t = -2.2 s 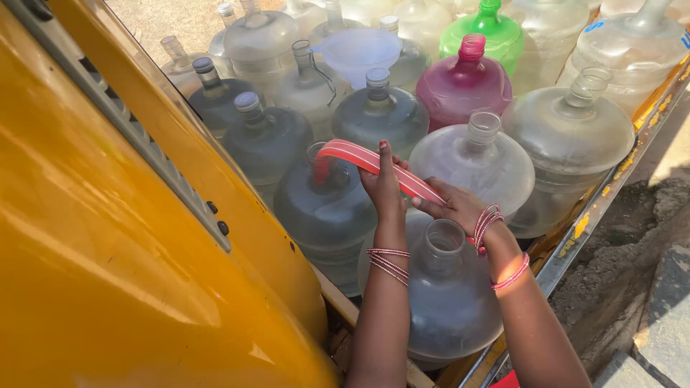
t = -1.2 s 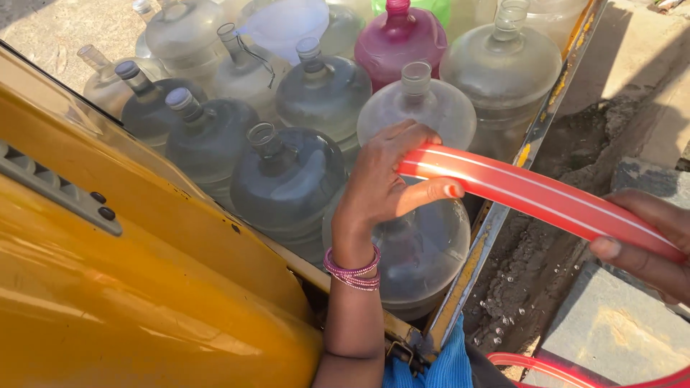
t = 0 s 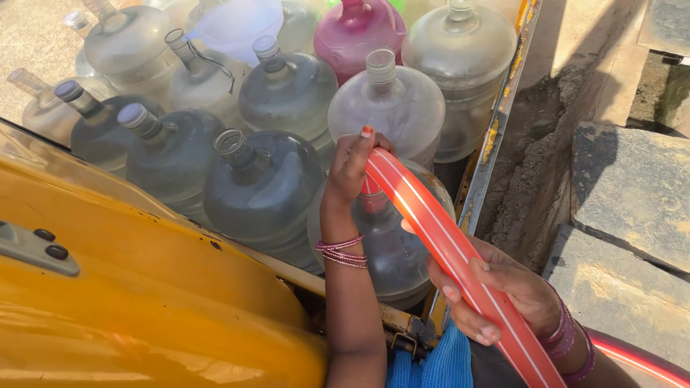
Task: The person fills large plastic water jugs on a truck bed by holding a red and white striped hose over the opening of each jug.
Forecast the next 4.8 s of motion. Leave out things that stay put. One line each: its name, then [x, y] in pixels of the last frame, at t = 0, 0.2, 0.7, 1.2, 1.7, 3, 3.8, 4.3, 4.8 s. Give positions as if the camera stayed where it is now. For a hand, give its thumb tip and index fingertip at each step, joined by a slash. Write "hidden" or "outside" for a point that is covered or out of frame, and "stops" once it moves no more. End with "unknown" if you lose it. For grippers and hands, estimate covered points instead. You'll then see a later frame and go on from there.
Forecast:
red and white striped hose: [453, 250] [457, 257] [441, 268] [442, 269] [444, 279] [405, 245] [433, 268] [428, 278] [433, 269]
left hand: [366, 129]/[390, 158] [380, 136]/[398, 159] [386, 150]/[386, 177] [379, 146]/[389, 178] [375, 146]/[388, 177] [363, 161]/[382, 195] [360, 124]/[381, 157] [356, 146]/[380, 177] [355, 137]/[380, 171]
right hand: [478, 256]/[416, 234] [474, 254]/[404, 231] [454, 269]/[396, 248] [454, 262]/[395, 244] [445, 260]/[409, 254] unknown

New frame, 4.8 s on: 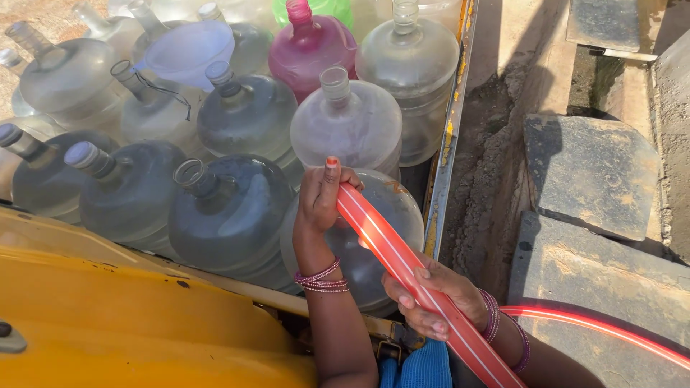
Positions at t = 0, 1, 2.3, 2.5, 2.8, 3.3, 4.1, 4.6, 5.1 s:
red and white striped hose: [420, 280] [423, 303] [401, 293] [400, 300] [401, 309] [408, 325] [399, 318] [394, 315] [389, 308]
left hand: [329, 160]/[357, 189] [338, 174]/[357, 199] [338, 173]/[356, 201] [335, 175]/[353, 202] [334, 177]/[352, 204] [337, 182]/[354, 209] [334, 183]/[351, 207] [319, 182]/[348, 207] [328, 186]/[348, 208]
right hand: [420, 264]/[378, 251] [421, 279]/[375, 271] [405, 297]/[363, 265] [399, 300]/[359, 267] [397, 299]/[360, 270] [398, 303]/[364, 276] [396, 302]/[363, 275] [379, 279]/[334, 264] [378, 281]/[337, 267]

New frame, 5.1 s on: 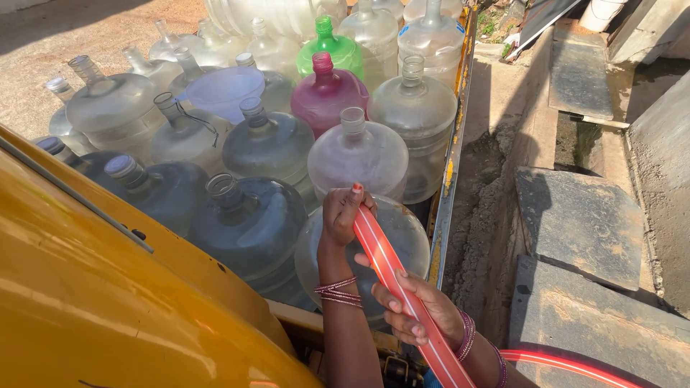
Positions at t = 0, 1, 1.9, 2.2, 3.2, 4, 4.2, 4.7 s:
red and white striped hose: [408, 296] [407, 300] [420, 303] [434, 311] [430, 296] [421, 291] [419, 291] [414, 298]
left hand: [358, 185]/[370, 209] [358, 188]/[371, 212] [392, 214]/[391, 226] [407, 221]/[387, 238] [387, 213]/[434, 220] [374, 210]/[381, 232] [372, 212]/[380, 231] [367, 226]/[379, 237]
right hand: [400, 268]/[360, 259] [399, 274]/[364, 263] [408, 266]/[378, 267] [417, 262]/[396, 273] [425, 272]/[391, 270] [431, 269]/[389, 270] [420, 257]/[385, 260] [406, 269]/[382, 270]

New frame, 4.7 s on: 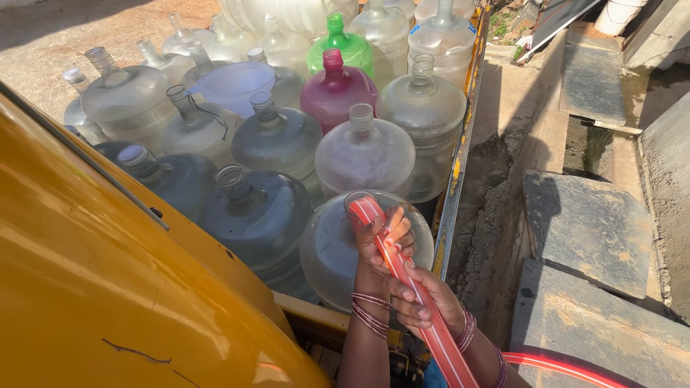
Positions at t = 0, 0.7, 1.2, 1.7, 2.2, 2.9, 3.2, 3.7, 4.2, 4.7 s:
left hand: [372, 219]/[383, 231] [372, 231]/[383, 243] [374, 235]/[382, 245] stops
right hand: [409, 262]/[385, 263] [405, 272]/[372, 269] stops

